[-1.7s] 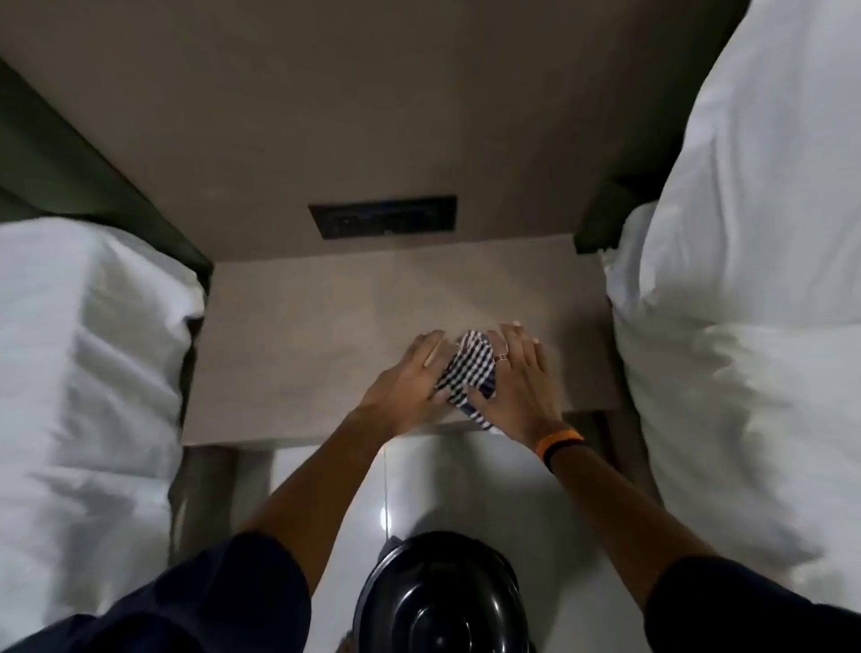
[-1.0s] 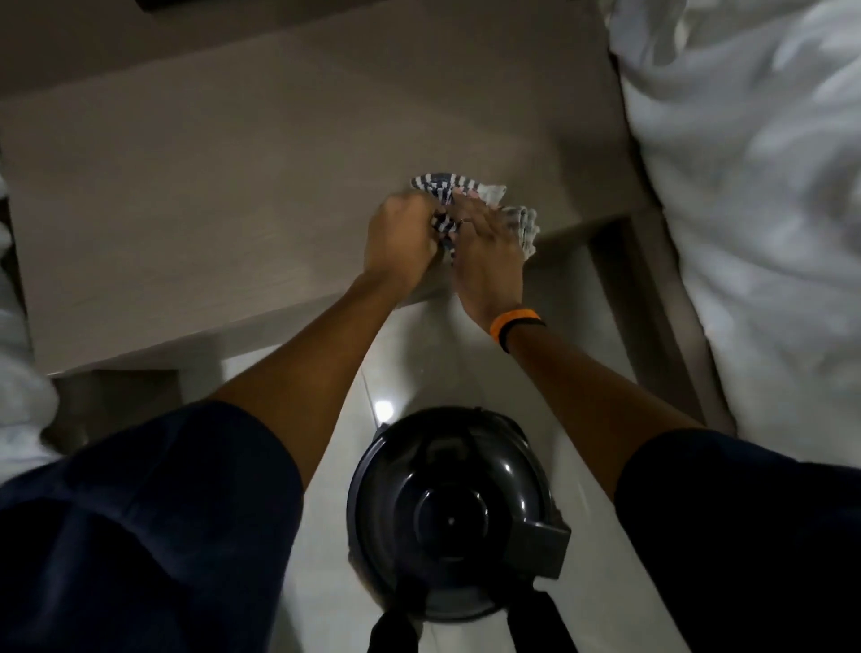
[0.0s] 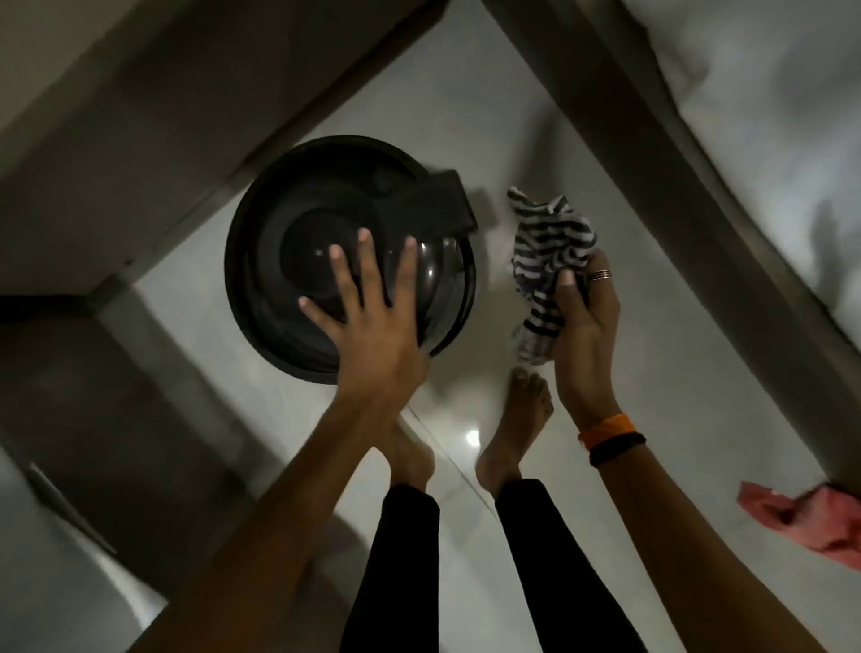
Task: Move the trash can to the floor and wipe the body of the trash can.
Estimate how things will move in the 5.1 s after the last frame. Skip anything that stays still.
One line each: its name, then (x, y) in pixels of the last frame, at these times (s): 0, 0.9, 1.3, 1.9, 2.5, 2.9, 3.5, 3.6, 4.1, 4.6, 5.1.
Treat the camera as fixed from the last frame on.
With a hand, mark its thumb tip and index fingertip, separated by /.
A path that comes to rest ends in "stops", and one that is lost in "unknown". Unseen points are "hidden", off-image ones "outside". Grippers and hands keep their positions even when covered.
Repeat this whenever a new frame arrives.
black and white checkered rag: (549, 269) (383, 232) (391, 215) (371, 215) (416, 223) (398, 218) (389, 203) (441, 196) (432, 211) (402, 219) (414, 210)
black pedal trash can: (350, 259) (344, 247) (348, 226) (339, 227) (350, 215) (352, 194) (335, 207) (338, 202) (354, 206) (346, 196) (354, 190)
left hand: (416, 346)/(393, 238) (362, 298)/(286, 186) (393, 291)/(308, 169) (336, 264)/(266, 182) (370, 244)/(299, 159) (366, 176)/(296, 111) (352, 171)/(278, 101) (364, 216)/(286, 116) (357, 240)/(293, 106) (369, 193)/(297, 78) (387, 198)/(326, 71)
right hand: (559, 276)/(553, 247) (364, 255)/(369, 211) (374, 230)/(375, 206) (340, 246)/(346, 194) (412, 235)/(429, 205) (361, 267)/(374, 222) (378, 223)/(393, 189) (437, 206)/(457, 190) (419, 227)/(442, 195) (410, 230)/(421, 205) (392, 228)/(413, 193)

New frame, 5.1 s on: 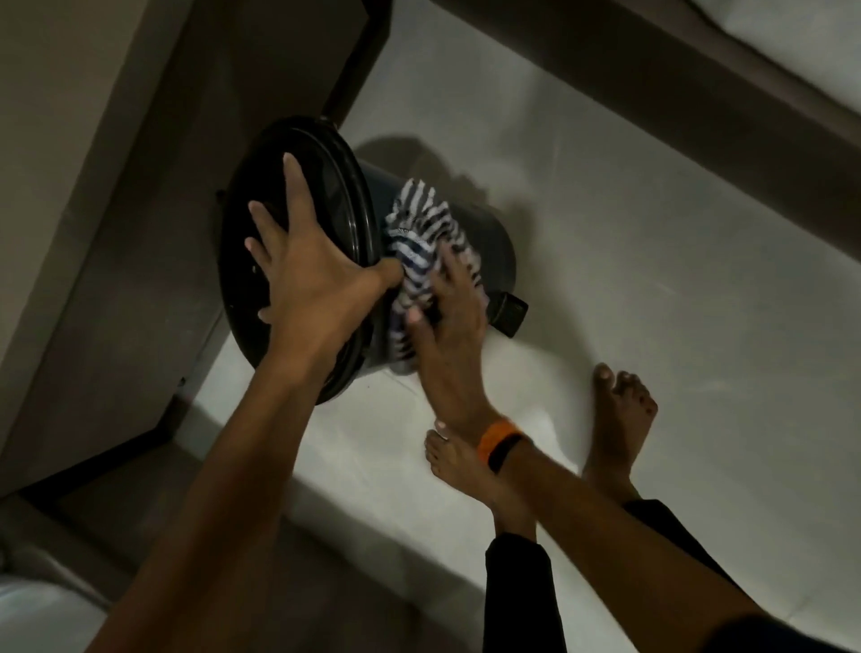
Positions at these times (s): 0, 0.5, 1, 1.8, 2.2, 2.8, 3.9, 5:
black and white checkered rag: (428, 263) (390, 277) (412, 272) (445, 241) (514, 219) (537, 226) (482, 246) (451, 273)
black pedal trash can: (357, 263) (354, 266) (368, 278) (379, 278) (389, 276) (419, 256) (393, 282) (385, 269)
left hand: (393, 265)/(284, 155) (364, 301)/(249, 190) (345, 232)/(244, 203) (375, 257)/(284, 194) (393, 332)/(307, 210) (442, 311)/(351, 182) (441, 308)/(320, 189) (414, 252)/(321, 146)
right hand: (410, 292)/(421, 244) (377, 325)/(374, 272) (407, 298)/(410, 275) (411, 267)/(423, 212) (494, 219)/(519, 193) (522, 234)/(551, 209) (463, 277)/(468, 227) (415, 328)/(444, 265)

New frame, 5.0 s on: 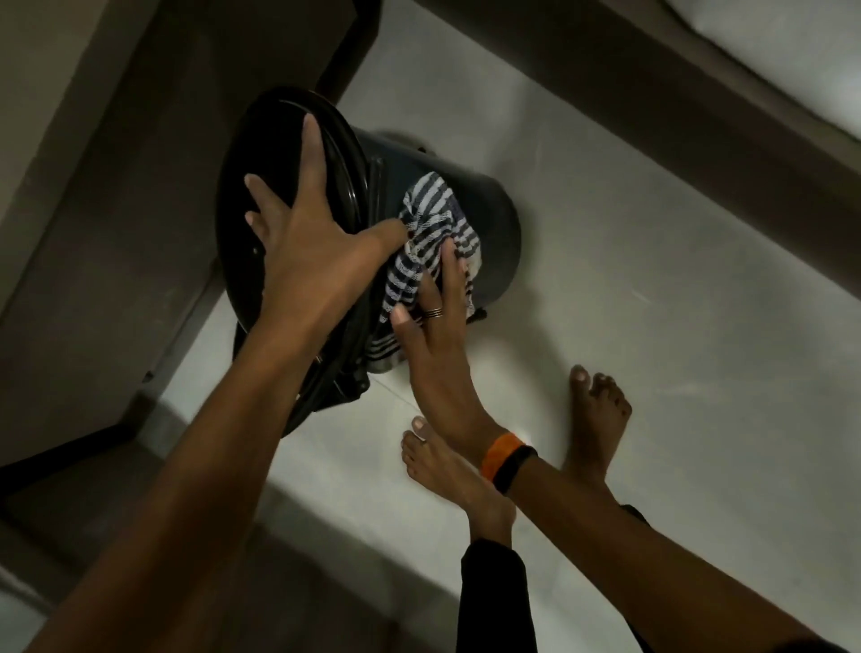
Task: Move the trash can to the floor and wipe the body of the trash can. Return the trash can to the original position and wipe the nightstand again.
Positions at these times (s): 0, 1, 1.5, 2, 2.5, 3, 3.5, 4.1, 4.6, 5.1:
black and white checkered rag: (428, 256) hidden hidden (491, 192) (483, 201) (479, 221) (519, 275) (537, 256) (561, 230) outside
black pedal trash can: (361, 249) (379, 182) (386, 173) (352, 180) (361, 246) (358, 228) (372, 245) (372, 257) (356, 239) (356, 239)
left hand: (390, 232)/(298, 120) (423, 359)/(429, 157) (436, 304)/(426, 177) (381, 255)/(305, 114) (371, 228)/(292, 127) (367, 198)/(301, 88) (391, 258)/(332, 135) (499, 372)/(486, 272) (493, 362)/(441, 273) (103, 205)/outside

